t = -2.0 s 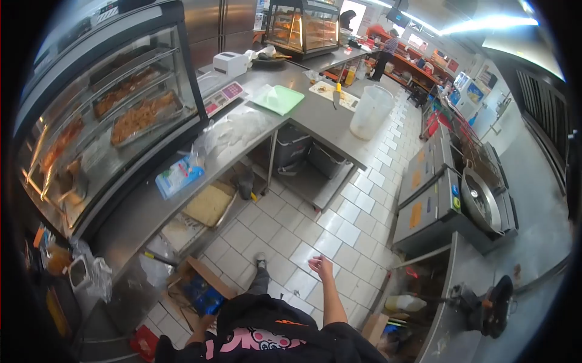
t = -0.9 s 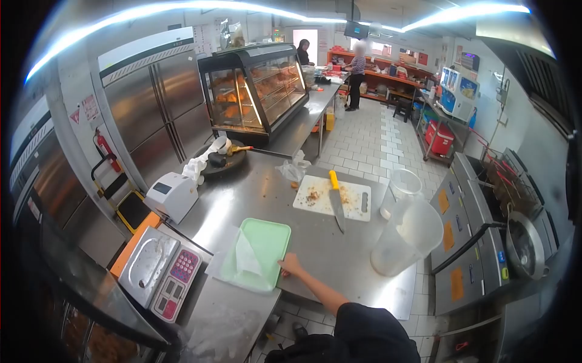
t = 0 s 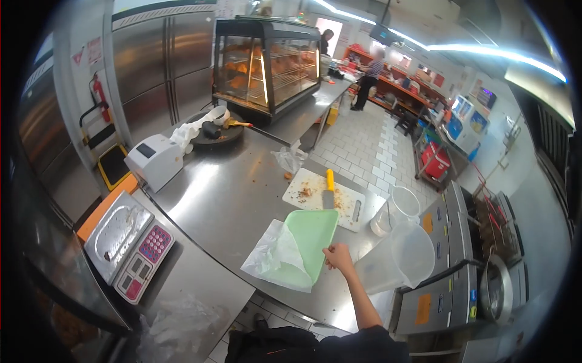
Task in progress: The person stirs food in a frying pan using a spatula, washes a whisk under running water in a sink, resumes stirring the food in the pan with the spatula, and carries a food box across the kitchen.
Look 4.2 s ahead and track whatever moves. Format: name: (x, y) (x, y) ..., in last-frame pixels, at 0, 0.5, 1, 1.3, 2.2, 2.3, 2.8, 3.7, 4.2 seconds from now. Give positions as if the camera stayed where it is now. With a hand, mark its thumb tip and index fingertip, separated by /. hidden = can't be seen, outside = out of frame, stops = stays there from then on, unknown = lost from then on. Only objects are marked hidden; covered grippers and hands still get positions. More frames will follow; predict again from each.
light green plastic tray: (303, 247) (300, 257) (297, 259) (297, 260) (293, 253) (293, 251) (300, 260) (328, 275) (330, 280)
white paper sheet: (274, 259) (269, 258) (268, 258) (267, 258) (261, 252) (264, 249) (265, 265) (265, 265) (224, 243)
right hand: (324, 251)/(327, 258) (322, 269)/(324, 276) (320, 274)/(322, 280) (318, 275)/(320, 281) (306, 269)/(304, 278) (308, 267)/(305, 277) (319, 269)/(316, 283) (352, 290)/(344, 304) (364, 299)/(352, 315)

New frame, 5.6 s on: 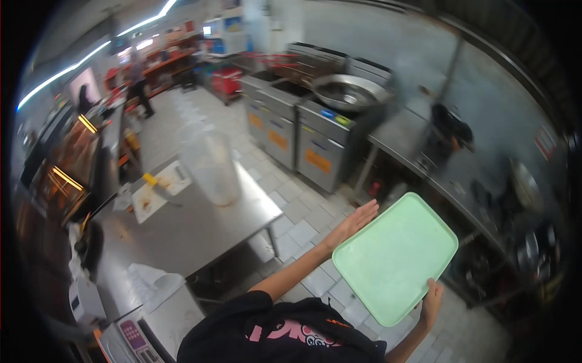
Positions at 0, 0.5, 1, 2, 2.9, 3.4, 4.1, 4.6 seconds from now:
light green plastic tray: (396, 259) (447, 317) outside (493, 342) hidden hidden hidden hidden
left hand: (357, 210)/(373, 204) (431, 279)/(430, 282) (426, 269)/(417, 273) (488, 301)/(485, 302) (513, 313)/(511, 314) (516, 317)/(515, 319) (518, 316)/(516, 318) (531, 311)/(529, 314)
right hand: (431, 276)/(420, 289) (458, 332)/(447, 336) outside (490, 346)/(490, 344) unknown

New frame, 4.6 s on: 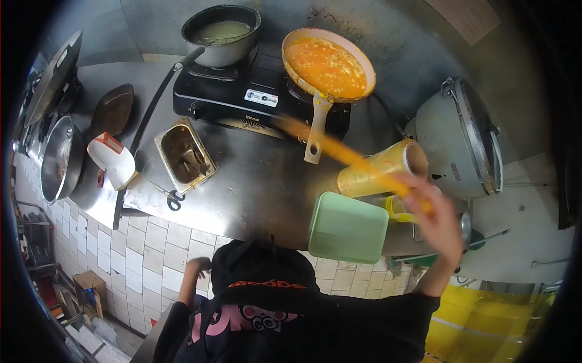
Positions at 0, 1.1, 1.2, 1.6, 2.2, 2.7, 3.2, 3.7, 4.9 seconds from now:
orange spatula: (350, 158) (329, 65) (330, 58) (330, 65) (340, 69) (345, 68) stops
left hand: (213, 266)/(211, 271) (316, 134)/(326, 143) stops
right hand: (404, 196)/(398, 179) (350, 62)/(349, 60) (352, 58)/(351, 56) (353, 66)/(353, 64) (366, 71)/(365, 71) (365, 72)/(364, 72) (365, 71)/(365, 71) (369, 70)/(368, 71) (362, 73)/(362, 72)

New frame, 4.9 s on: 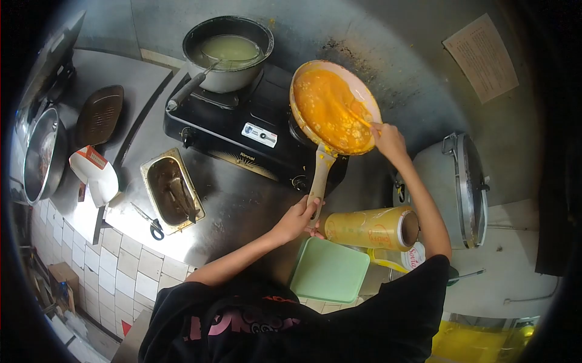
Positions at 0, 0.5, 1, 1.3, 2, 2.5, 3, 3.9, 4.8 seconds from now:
orange spatula: (356, 116) (339, 131) (343, 137) (330, 113) (365, 108) (347, 130) (358, 145) (345, 92) (337, 110)
right hand: (373, 128)/(372, 125) (364, 139)/(363, 139) (367, 143)/(363, 138) (348, 126)/(348, 124) (380, 110)/(380, 112) (368, 141)/(368, 139) (383, 148)/(380, 144) (361, 104)/(362, 100) (351, 119)/(350, 115)

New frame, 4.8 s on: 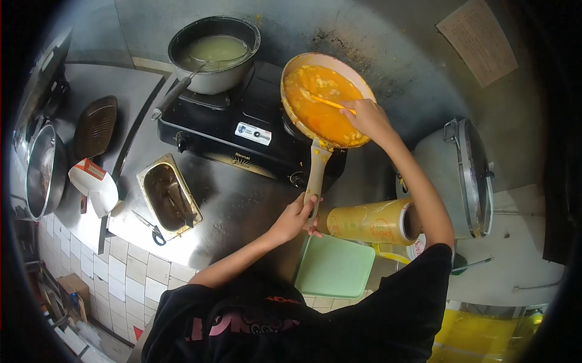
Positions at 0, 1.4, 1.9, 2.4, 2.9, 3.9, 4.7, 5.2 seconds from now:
orange spatula: (329, 103) (356, 107) (348, 122) (382, 122) (378, 138) (385, 125) (355, 119) (350, 128)
right hand: (344, 111)/(344, 107) (388, 119)/(383, 112) (377, 135)/(374, 127) (404, 137)/(398, 126) (397, 144)/(392, 135) (408, 127)/(402, 119) (379, 109)/(377, 109) (375, 123)/(374, 127)

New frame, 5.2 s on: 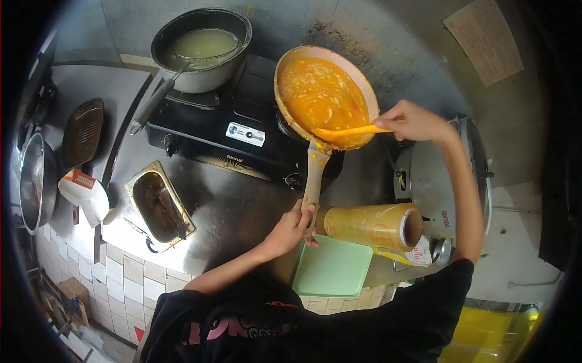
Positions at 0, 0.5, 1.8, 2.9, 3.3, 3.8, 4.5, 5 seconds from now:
orange spatula: (351, 132) (321, 99) (338, 110) (359, 98) (386, 146) (385, 161) (369, 184) (356, 188)
left hand: (314, 206)/(316, 211) (314, 206)/(315, 212) (314, 206)/(317, 208) (314, 206)/(315, 209) (314, 207)/(317, 211) (317, 209)/(320, 212) (314, 207)/(319, 209) (353, 206)/(346, 204)
right hand: (378, 128)/(377, 130) (336, 116)/(341, 114) (360, 120)/(360, 116) (392, 106)/(392, 114) (409, 165)/(407, 161) (404, 177)/(400, 172) (379, 205)/(375, 207) (361, 213)/(367, 211)

